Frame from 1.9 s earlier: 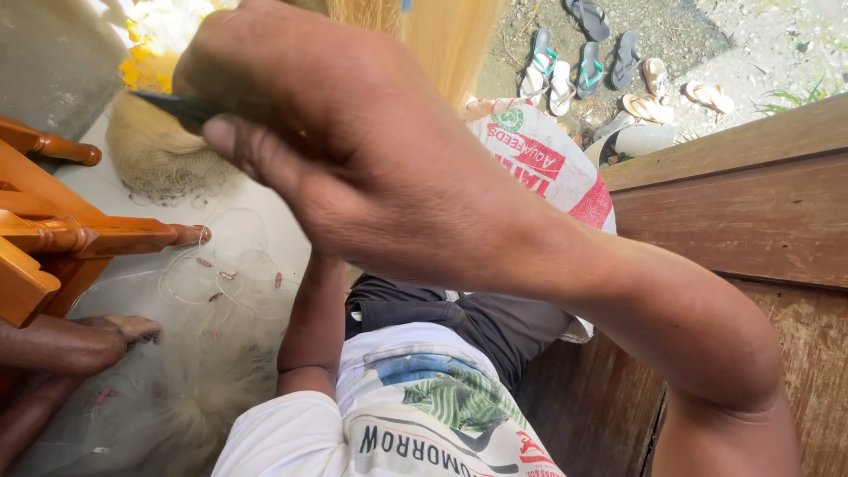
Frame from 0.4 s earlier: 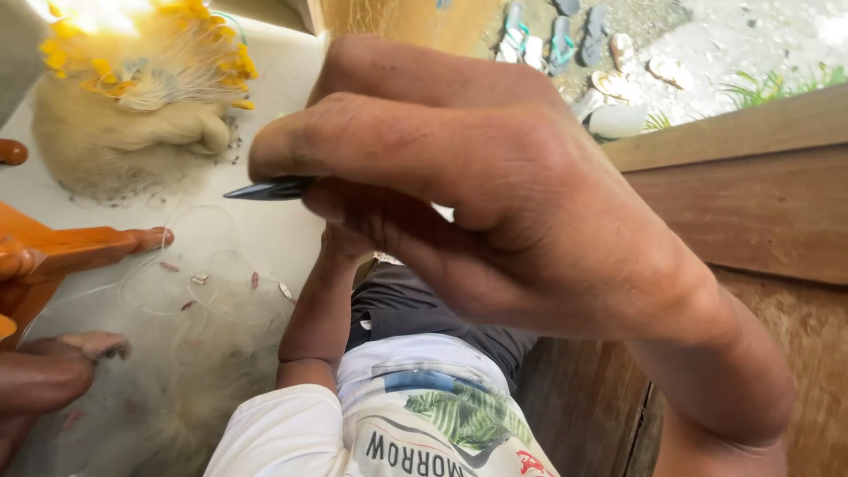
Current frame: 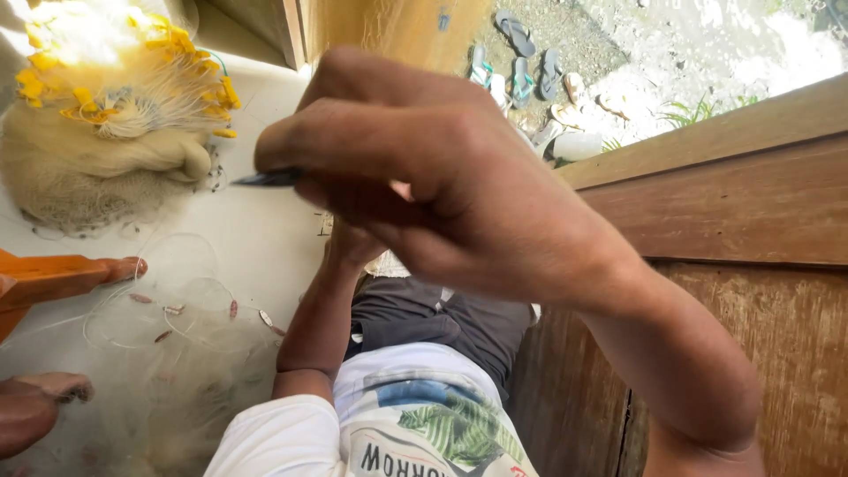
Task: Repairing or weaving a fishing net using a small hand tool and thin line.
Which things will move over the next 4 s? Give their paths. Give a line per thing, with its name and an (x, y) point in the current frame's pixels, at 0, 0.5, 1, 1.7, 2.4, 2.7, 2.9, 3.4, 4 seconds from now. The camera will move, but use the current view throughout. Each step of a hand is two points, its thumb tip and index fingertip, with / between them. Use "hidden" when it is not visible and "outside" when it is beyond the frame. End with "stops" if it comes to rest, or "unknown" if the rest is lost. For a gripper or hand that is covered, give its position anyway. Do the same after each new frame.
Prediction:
small dark netting needle: (278, 178) (456, 108) (493, 137) (526, 195) (489, 177) (512, 186) (520, 192) (566, 161) outside
long golden fishing net: (404, 29) (350, 46) (355, 54) (388, 64) (400, 23) outside outside outside outside
left hand: (399, 166)/(396, 146) (348, 159)/(348, 161) (343, 165)/(340, 168) (320, 157)/(336, 167) (340, 128)/(344, 148) (347, 127)/(349, 141) (346, 130)/(345, 138) (330, 124)/(346, 134) (374, 169)/(364, 150)
right hand: (324, 182)/(264, 162) (440, 132)/(428, 85) (494, 163)/(481, 128) (499, 204)/(494, 179) (489, 178)/(469, 174) (487, 171)/(478, 183) (483, 180)/(489, 198) (589, 152)/(569, 148) outside

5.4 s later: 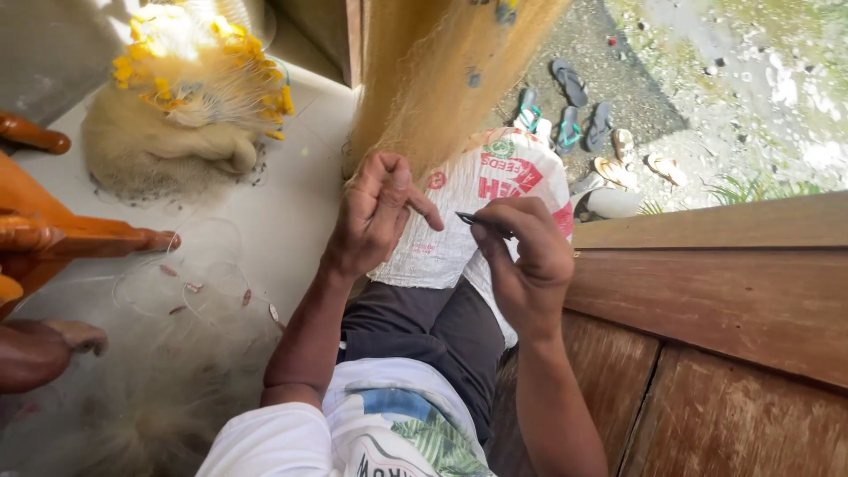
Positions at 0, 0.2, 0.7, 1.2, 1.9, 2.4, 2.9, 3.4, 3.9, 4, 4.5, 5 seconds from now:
small dark netting needle: (488, 224) (462, 209) (474, 212) (451, 211) (422, 189) (443, 204) (464, 219) (448, 216) (433, 212) (438, 215) (431, 218) (395, 205)
long golden fishing net: (431, 80) (427, 79) (426, 86) (428, 90) (419, 92) (426, 94) (424, 91) (424, 97) (421, 100) (422, 102) (415, 106) (395, 106)
left hand: (397, 176)/(408, 181) (405, 178)/(417, 187) (399, 178)/(412, 190) (409, 182)/(419, 194) (421, 189)/(425, 191) (418, 196)/(421, 201) (365, 183)/(374, 196) (361, 180)/(376, 195) (352, 181)/(365, 195) (354, 183)/(370, 198) (360, 186)/(375, 200) (366, 194)/(382, 206)
right hand: (470, 222)/(474, 212) (462, 208)/(457, 202) (476, 208)/(472, 206) (444, 206)/(444, 199) (406, 190)/(415, 169) (417, 205)/(410, 224) (471, 218)/(458, 209) (488, 306)/(478, 294) (433, 216)/(428, 202) (432, 207)/(423, 194) (424, 205)/(423, 198) (412, 203)/(428, 175)

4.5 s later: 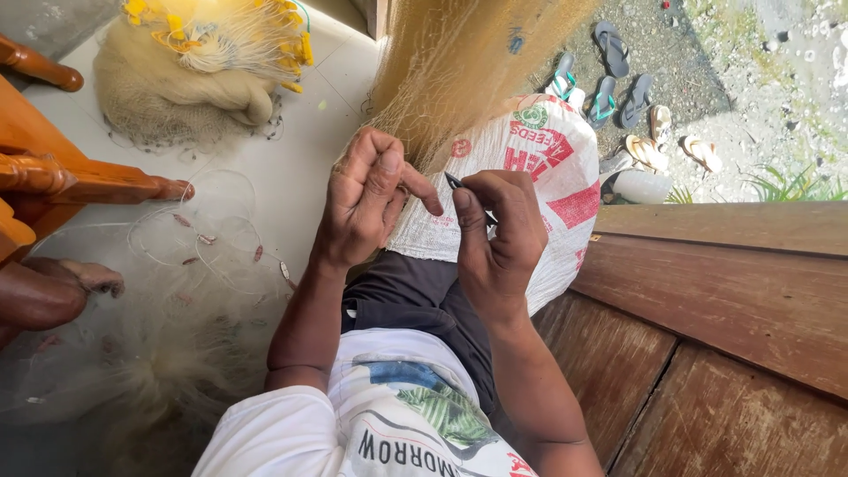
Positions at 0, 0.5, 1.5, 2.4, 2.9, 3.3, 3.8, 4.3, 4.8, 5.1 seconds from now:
small dark netting needle: (469, 199) (431, 181) (456, 175) (451, 184) (437, 179) (449, 168) (470, 185) (532, 197) (528, 187) (521, 204)
long golden fishing net: (464, 69) (444, 67) (446, 64) (446, 65) (447, 57) (443, 55) (457, 75) (459, 85) (471, 65) (474, 54)
left hand: (393, 156)/(407, 172) (402, 166)/(415, 181) (407, 177)/(419, 195) (404, 175)/(416, 193) (416, 169)/(417, 185) (433, 165)/(427, 165) (430, 167)/(431, 175) (413, 177)/(422, 174) (353, 121)/(387, 120) (388, 91)/(412, 141)
right hand: (463, 183)/(463, 176) (449, 180)/(473, 151) (468, 185)/(474, 169) (460, 188)/(464, 177) (450, 179)/(483, 128) (442, 183)/(468, 127) (491, 182)/(492, 161) (577, 194)/(568, 186) (555, 187)/(531, 172) (550, 193)/(523, 184)

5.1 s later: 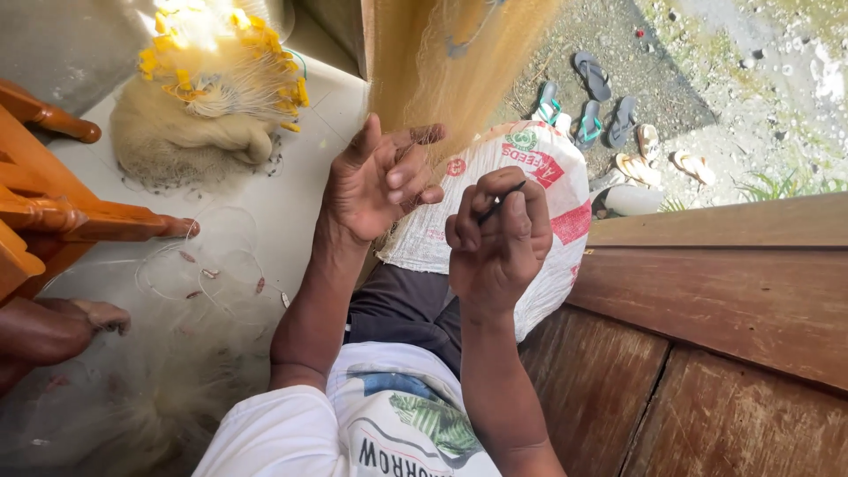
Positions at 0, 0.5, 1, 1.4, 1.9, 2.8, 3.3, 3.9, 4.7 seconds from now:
small dark netting needle: (496, 205) (525, 227) (533, 224) (477, 220) (501, 222) (475, 215) (467, 225) (496, 183) (494, 199)
long golden fishing net: (444, 73) (446, 70) (451, 79) (464, 69) (453, 64) (456, 61) (435, 60) (443, 72) (447, 62)
left hand: (368, 109)/(393, 154) (419, 153)/(446, 153) (408, 149)/(430, 151) (379, 152)/(392, 172) (356, 139)/(377, 162) (385, 130)/(397, 125) (371, 147)/(387, 151) (394, 160)/(404, 162) (436, 158)/(441, 153)
right hand: (521, 194)/(497, 187) (542, 232)/(519, 221) (506, 196)/(517, 183) (458, 225)/(465, 206) (485, 215)/(476, 214) (454, 207)/(450, 209) (445, 217)/(443, 216) (447, 176)/(447, 180) (464, 194)/(463, 192)

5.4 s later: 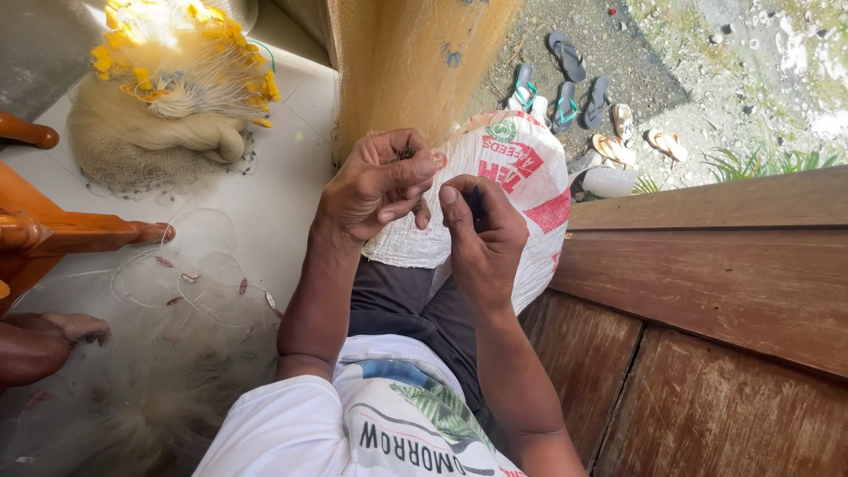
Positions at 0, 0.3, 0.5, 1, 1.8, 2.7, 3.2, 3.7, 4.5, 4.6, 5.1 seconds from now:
small dark netting needle: (477, 209) (473, 215) (472, 217) (464, 237) (427, 282) (528, 134) (526, 163) (461, 265) (419, 295) (418, 294) (425, 312)
long golden fishing net: (411, 69) (410, 71) (408, 74) (403, 75) (405, 80) (401, 89) (403, 84) (404, 80) (417, 83) (418, 85) (423, 64)
left hand: (430, 165)/(425, 169) (444, 182)/(443, 172) (436, 177)/(434, 173) (434, 155)/(429, 162) (419, 148)/(420, 160) (437, 164)/(436, 179) (429, 161)/(429, 176) (423, 157)/(426, 170) (431, 157)/(430, 169) (431, 158)/(433, 168) (439, 173)/(443, 179)
right hand: (444, 187)/(443, 191) (439, 189)/(438, 193) (437, 192)/(437, 195) (435, 213)/(429, 218) (392, 259)/(388, 257) (508, 129)/(490, 136) (500, 168)/(484, 164) (427, 269)/(420, 255) (385, 283)/(377, 279) (386, 280)/(377, 283) (398, 306)/(390, 299)

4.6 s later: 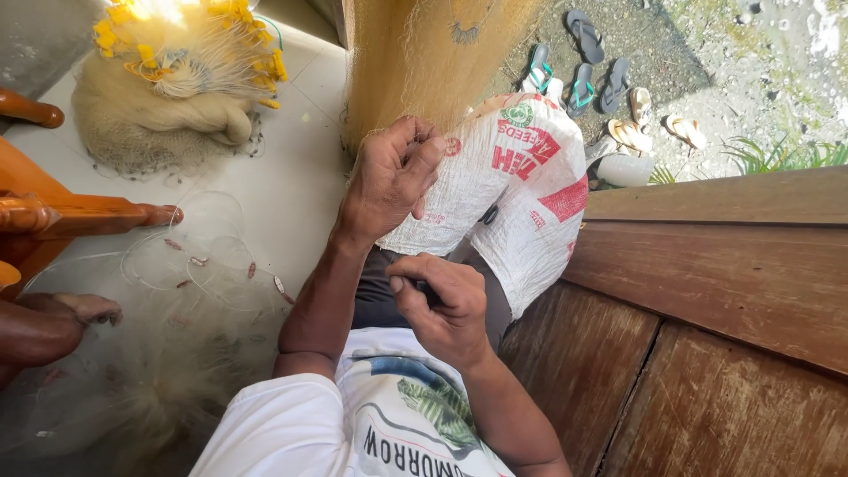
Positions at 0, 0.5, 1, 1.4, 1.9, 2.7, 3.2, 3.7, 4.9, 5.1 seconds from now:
small dark netting needle: (425, 288) (432, 305) (450, 308) (458, 255) (467, 191) (536, 215) (416, 166) (410, 177) (376, 215) hidden
long golden fishing net: (427, 64) (433, 41) (421, 42) (418, 37) (397, 16) (423, 23) (422, 44) (413, 54) (408, 56) (408, 47)
left hand: (440, 143)/(442, 154) (449, 159)/(453, 166) (400, 148)/(413, 156) (365, 146)/(386, 169) (366, 168)/(339, 153) (357, 144)/(345, 167) (369, 149)/(352, 173) (360, 144)/(343, 170) (399, 139)/(372, 160) (395, 150)/(371, 151)
right hand: (392, 273)/(383, 275) (405, 298)/(396, 291) (423, 295)/(415, 292) (465, 209)/(463, 188) (440, 188)/(439, 190) (546, 205)/(528, 160) (442, 150)/(404, 157) (412, 171)/(400, 171) (371, 219)/(375, 205) (360, 243)/(369, 226)

